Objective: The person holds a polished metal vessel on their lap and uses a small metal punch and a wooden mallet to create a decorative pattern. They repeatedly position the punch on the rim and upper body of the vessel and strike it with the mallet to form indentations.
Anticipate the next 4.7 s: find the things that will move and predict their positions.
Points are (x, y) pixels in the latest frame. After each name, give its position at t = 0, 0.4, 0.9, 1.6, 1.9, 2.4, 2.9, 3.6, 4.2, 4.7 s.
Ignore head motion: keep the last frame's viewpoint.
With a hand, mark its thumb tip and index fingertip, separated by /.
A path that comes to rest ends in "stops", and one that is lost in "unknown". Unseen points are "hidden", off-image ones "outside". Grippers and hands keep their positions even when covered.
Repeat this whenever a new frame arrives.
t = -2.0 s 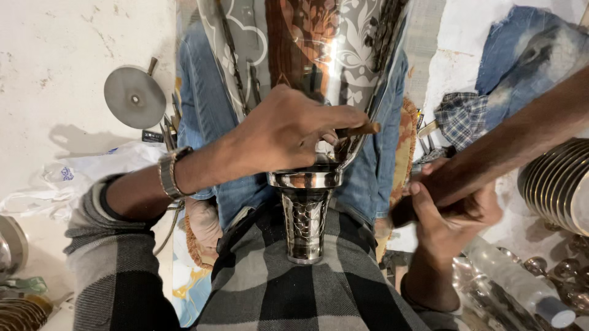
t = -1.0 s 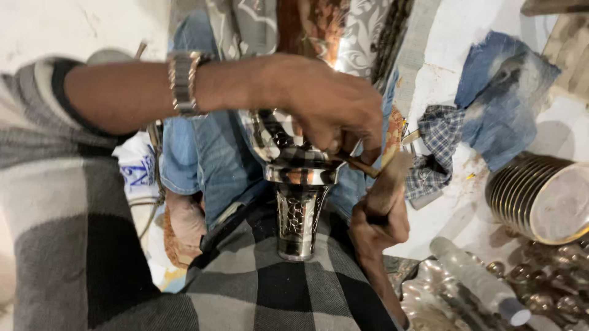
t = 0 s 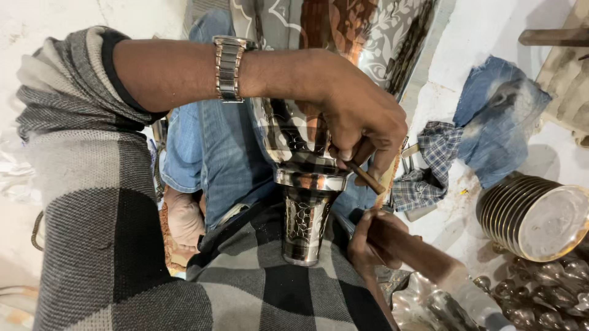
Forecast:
wooden mallet stick: (416, 252) (438, 227) (395, 176) (417, 65) (364, 69) (389, 139) (413, 197) (442, 257) (385, 99) (295, 72)
small metal punch: (365, 177) (367, 170) (353, 148) (317, 121) (309, 118) (355, 133) (364, 161) (356, 178) (295, 120) (302, 125)
left hand: (345, 161)/(361, 171) (354, 152)/(376, 166) (314, 125)/(346, 138) (302, 143)/(316, 103) (291, 131)/(303, 104) (317, 143)/(364, 125) (328, 136)/(368, 150) (340, 164)/(366, 176) (300, 124)/(291, 99) (297, 125)/(291, 105)
right hand: (370, 214)/(382, 215) (374, 208)/(381, 212) (389, 206)/(410, 183) (432, 131)/(428, 61) (440, 118)/(403, 62) (371, 182)/(385, 162) (381, 215)/(414, 198) (374, 226)/(396, 222) (407, 153)/(418, 106) (402, 114)/(342, 52)

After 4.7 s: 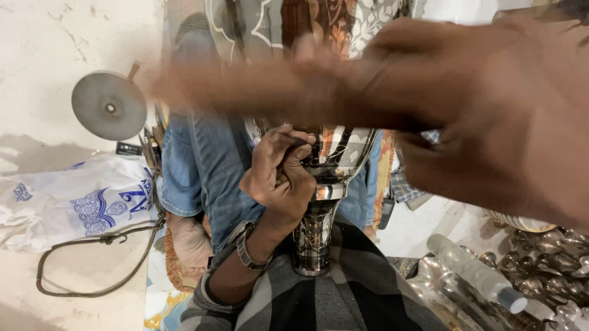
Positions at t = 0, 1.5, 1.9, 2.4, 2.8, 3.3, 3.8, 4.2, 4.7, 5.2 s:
wooden mallet stick: (285, 92) (473, 166) (446, 76) (346, 111) (319, 108) (307, 44) (369, 95) (396, 121) (438, 109) (366, 95)
small metal punch: (296, 137) (348, 148) (325, 128) (302, 140) (301, 143) (295, 134) (313, 127) (340, 128) (325, 128) (297, 132)
left hand: (291, 137)/(283, 119) (316, 157)/(355, 140) (296, 144)/(324, 126) (297, 151)/(308, 130) (293, 148)/(298, 135) (291, 134)/(285, 115) (299, 136)/(314, 108) (307, 131)/(349, 113) (311, 138)/(331, 112) (289, 142)/(298, 124)
right hand: (395, 118)/(330, 68) (423, 201)/(423, 191) (442, 147)/(440, 91) (427, 118)/(364, 89) (433, 119)/(354, 85) (402, 80)/(344, 36) (453, 121)/(432, 113) (417, 172)/(428, 123) (449, 165)/(444, 134) (443, 112)/(382, 55)

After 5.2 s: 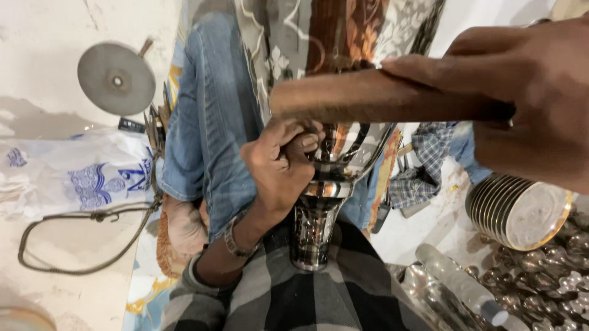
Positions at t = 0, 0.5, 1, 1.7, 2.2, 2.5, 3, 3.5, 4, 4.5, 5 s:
wooden mallet stick: (382, 97) (317, 73) (321, 97) (425, 114) (447, 62) (346, 86) (312, 57) (352, 60) (417, 127) (255, 37) (344, 54)
small metal punch: (308, 128) (302, 132) (303, 129) (339, 118) (316, 117) (299, 121) (288, 122) (314, 115) (323, 122) (280, 120) (289, 120)
left hand: (299, 137)/(310, 120) (302, 139)/(298, 117) (298, 129)/(285, 107) (312, 144)/(350, 109) (299, 134)/(320, 114) (291, 127)/(298, 116) (291, 126)/(274, 102) (289, 120)/(314, 98) (292, 129)/(330, 106) (281, 130)/(282, 116) (302, 122)/(296, 104)
right hand: (456, 122)/(404, 60) (430, 114)/(352, 51) (426, 97)/(348, 53) (453, 166)/(454, 112) (479, 133)/(451, 96) (448, 105)/(380, 63) (391, 68)/(305, 18) (445, 97)/(395, 33) (453, 163)/(448, 149) (352, 91)/(300, 41) (399, 117)/(388, 52)

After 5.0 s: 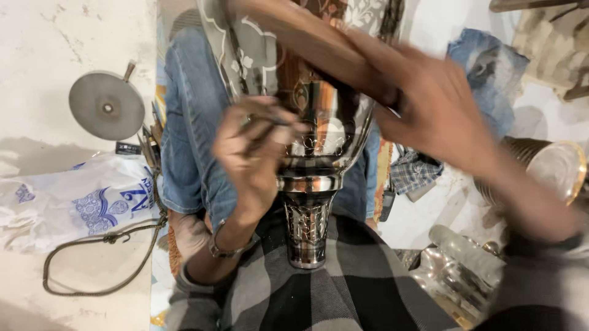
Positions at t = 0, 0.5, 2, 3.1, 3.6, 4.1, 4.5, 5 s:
wooden mallet stick: (318, 46) (381, 128) (407, 123) (406, 141) (423, 171) (389, 166) (393, 89) (371, 67)
small metal punch: (271, 120) (316, 115) (319, 120) (330, 128) (342, 141) (332, 137) (303, 118) (296, 120)
left hand: (285, 120)/(276, 104) (286, 131)/(314, 97) (290, 135)/(316, 112) (298, 135)/(329, 115) (305, 132)/(348, 130) (297, 137)/(336, 124) (279, 139)/(302, 104) (284, 121)/(300, 98)
right hand: (384, 101)/(360, 37) (371, 174)/(391, 135) (415, 160)/(415, 134) (415, 175)/(429, 132) (375, 192)/(390, 179) (396, 190)/(405, 167) (425, 139)/(415, 93) (417, 105)/(407, 43)

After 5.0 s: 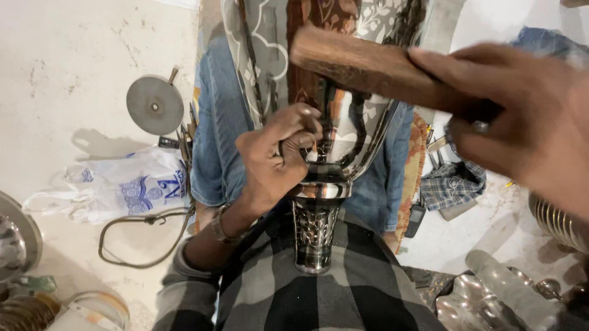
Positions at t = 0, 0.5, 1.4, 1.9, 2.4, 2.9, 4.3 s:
wooden mallet stick: (387, 74) (404, 170) (414, 246) (487, 259) (420, 153) (357, 110) (369, 114)
small metal punch: (308, 125) (352, 142) (373, 178) (368, 174) (324, 120) (312, 134) hidden
left hand: (299, 126)/(310, 104) (318, 141)/(358, 129) (352, 157)/(370, 171) (345, 146)/(377, 169) (333, 135)/(333, 115) (303, 139)/(305, 113) (295, 167)/(309, 144)
right hand: (439, 116)/(425, 49) (403, 209)/(424, 175) (388, 230)/(397, 235) (417, 239)/(431, 238) (391, 191)/(417, 162) (386, 152)/(394, 113) (441, 145)/(413, 72)

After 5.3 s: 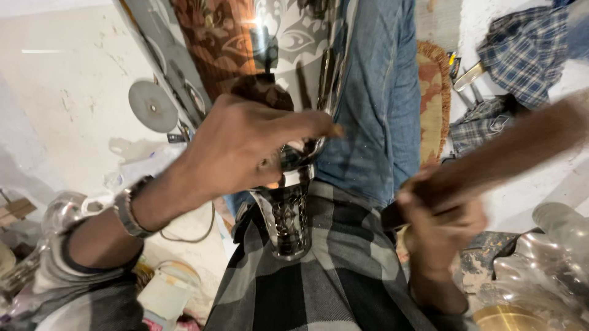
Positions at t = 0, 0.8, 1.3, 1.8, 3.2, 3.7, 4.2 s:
wooden mallet stick: (492, 161) (500, 84) (463, 152) (368, 137) (417, 107) (313, 111) (220, 166)
small metal punch: (329, 131) (307, 124) (324, 125) (326, 115) (308, 117) hidden hidden
left hand: (289, 131)/(327, 126) (268, 141)/(297, 108) (267, 139)/(318, 116) (275, 116)/(321, 98) (272, 132)/(301, 107) (256, 146)/(262, 128) (269, 160)/(266, 157)
right hand: (405, 186)/(425, 174) (458, 158)/(457, 110) (426, 187)/(436, 169) (372, 185)/(384, 150) (425, 154)/(428, 118) (433, 138)/(376, 83) (340, 134)/(239, 101)

